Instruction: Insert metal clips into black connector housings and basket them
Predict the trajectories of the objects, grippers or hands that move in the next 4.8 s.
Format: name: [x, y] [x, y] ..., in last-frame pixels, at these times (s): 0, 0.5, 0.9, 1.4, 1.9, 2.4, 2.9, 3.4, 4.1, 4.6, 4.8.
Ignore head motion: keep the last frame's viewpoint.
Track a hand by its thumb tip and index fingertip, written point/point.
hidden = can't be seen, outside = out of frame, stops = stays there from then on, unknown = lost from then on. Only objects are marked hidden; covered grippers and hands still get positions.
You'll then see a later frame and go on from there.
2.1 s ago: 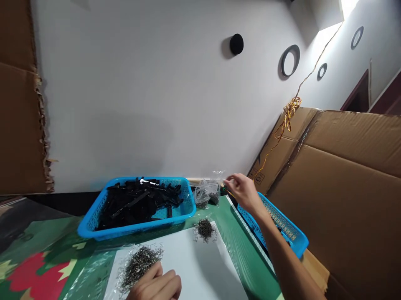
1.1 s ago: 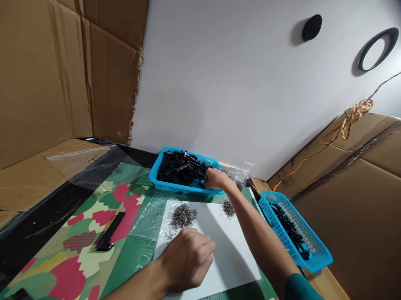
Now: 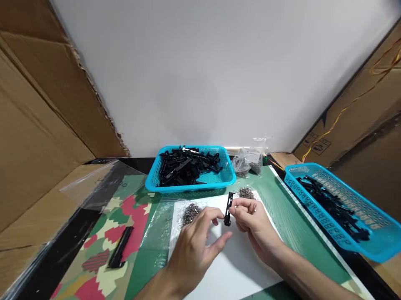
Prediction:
black plastic connector housing: [229, 208] [225, 206] [229, 209] [220, 208] [222, 206] [221, 203] [232, 211] [229, 209] [218, 210] stops
thin metal pin tool: hidden hidden hidden [242, 229] [224, 246] [235, 233] [243, 224] [246, 218] [242, 219] stops
left hand: [225, 229]/[224, 220] [215, 216]/[218, 216] [218, 217]/[220, 215] [214, 222]/[225, 202] [215, 224]/[227, 224] [218, 221]/[225, 222] [228, 231]/[236, 234] [227, 231]/[238, 225] [218, 220]/[221, 222] stops
right hand: [226, 210]/[230, 214] [231, 199]/[228, 198] [230, 202]/[230, 209] [224, 221]/[225, 226] [223, 249]/[219, 251] [229, 241]/[231, 241] [237, 232]/[231, 204] [237, 225]/[234, 201] [227, 229]/[228, 228] [221, 228]/[223, 224] [223, 224]/[224, 224]

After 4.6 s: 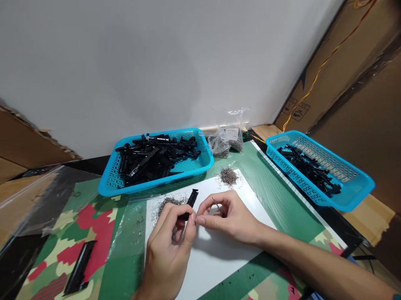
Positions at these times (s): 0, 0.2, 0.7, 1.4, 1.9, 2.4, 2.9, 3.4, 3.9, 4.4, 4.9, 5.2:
black plastic connector housing: [190, 203] [192, 203] [199, 207] [197, 200] [204, 205] [207, 206] [209, 206] [210, 208] [218, 192] [215, 198] [213, 202] [215, 194]
thin metal pin tool: [214, 208] [217, 210] [221, 205] [224, 242] [224, 247] [224, 242] [222, 233] [226, 224] [233, 206] [229, 214] [225, 221] [228, 209]
left hand: [192, 216]/[195, 217] [194, 217]/[197, 217] [199, 219]/[203, 222] [189, 218]/[188, 208] [194, 228]/[195, 225] [200, 226]/[200, 226] [201, 220]/[202, 223] [193, 220]/[198, 214] [244, 293]/[251, 250] [243, 295]/[251, 247] [243, 297]/[249, 247] [237, 281]/[242, 257]
right hand: [194, 228]/[198, 221] [197, 221]/[200, 219] [206, 222]/[210, 222] [211, 222]/[207, 229] [211, 226]/[206, 235] [213, 226]/[209, 234] [209, 220]/[204, 221] [220, 208]/[210, 213] [226, 193]/[221, 196] [224, 198]/[218, 203] [220, 204]/[214, 208] [223, 193]/[217, 197]

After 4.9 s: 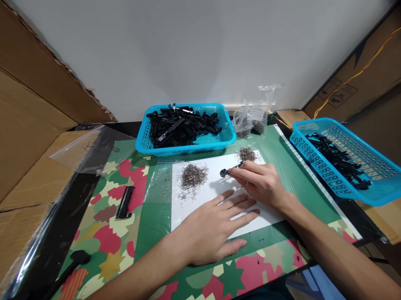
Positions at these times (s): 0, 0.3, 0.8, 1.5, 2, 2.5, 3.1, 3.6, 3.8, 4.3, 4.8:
black plastic connector housing: [231, 170] [233, 163] [234, 162] [235, 163] [232, 169] [227, 170] [222, 171] [223, 171] stops
thin metal pin tool: [241, 187] [244, 178] [245, 178] [244, 181] [242, 191] [250, 198] [243, 203] [255, 187] [251, 187] stops
left hand: [250, 246]/[259, 213] [245, 235]/[251, 219] [236, 221]/[227, 232] [220, 192]/[221, 185] [221, 183]/[224, 174] [220, 186]/[223, 181] [214, 183]/[218, 185] [215, 184]/[219, 186] [215, 185]/[220, 185] [216, 186]/[221, 187] [217, 187]/[223, 188]
right hand: [237, 172]/[231, 175] [242, 163]/[234, 167] [243, 163]/[234, 167] [244, 165]/[235, 166] [239, 177]/[229, 177] [235, 182]/[230, 181] [236, 185]/[228, 187] [235, 179]/[233, 184] [230, 184]/[227, 188] stops

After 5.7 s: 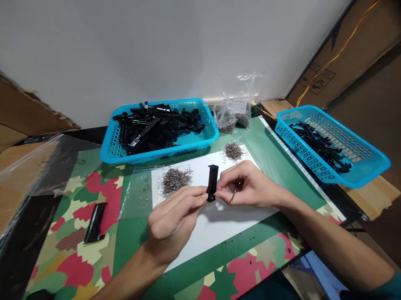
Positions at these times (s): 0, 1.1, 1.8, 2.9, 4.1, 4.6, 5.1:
black plastic connector housing: [212, 182] [210, 179] [212, 179] [204, 176] stops
thin metal pin tool: [234, 194] [226, 182] [228, 182] [217, 181] hidden hidden hidden
left hand: [205, 199]/[210, 208] [202, 194]/[205, 204] [201, 194]/[205, 207] [203, 193]/[208, 195] [204, 192]/[209, 193] [202, 189]/[209, 194] [201, 189]/[207, 192]
right hand: [218, 198]/[218, 202] [217, 196]/[213, 198] [217, 195]/[218, 201] [220, 182]/[217, 187] [220, 186]/[216, 194] [220, 188]/[218, 199] [218, 186]/[215, 192]

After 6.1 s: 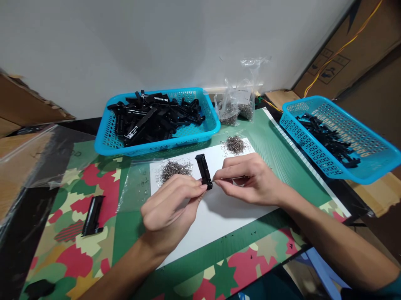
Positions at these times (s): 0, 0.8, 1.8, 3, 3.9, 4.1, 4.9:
black plastic connector housing: [204, 171] [206, 169] [216, 172] [216, 185] [222, 181] [220, 185] [224, 180]
thin metal pin tool: hidden hidden hidden [220, 163] [258, 128] hidden hidden
left hand: [203, 188]/[207, 195] [203, 187]/[207, 196] [204, 181]/[205, 173] [211, 191]/[212, 189] [211, 189]/[215, 185] [214, 193]/[219, 184] [217, 198]/[225, 195]
right hand: [218, 183]/[216, 191] [218, 182]/[222, 195] [222, 166]/[219, 163] [213, 169]/[217, 185] [252, 131]/[242, 133] [253, 129]/[243, 131] [246, 155]/[248, 157]

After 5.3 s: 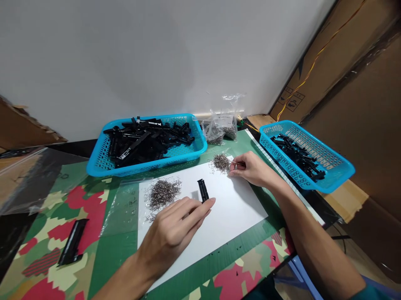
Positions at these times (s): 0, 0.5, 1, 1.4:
black plastic connector housing: [204, 193] [193, 184] [212, 202] [214, 203]
left hand: [202, 214]/[216, 202] [190, 206]/[195, 195] [208, 221]/[220, 213] [199, 222]/[218, 217]
right hand: [230, 173]/[234, 176] [210, 197]/[216, 191] [215, 185]/[211, 189] [223, 189]/[207, 183]

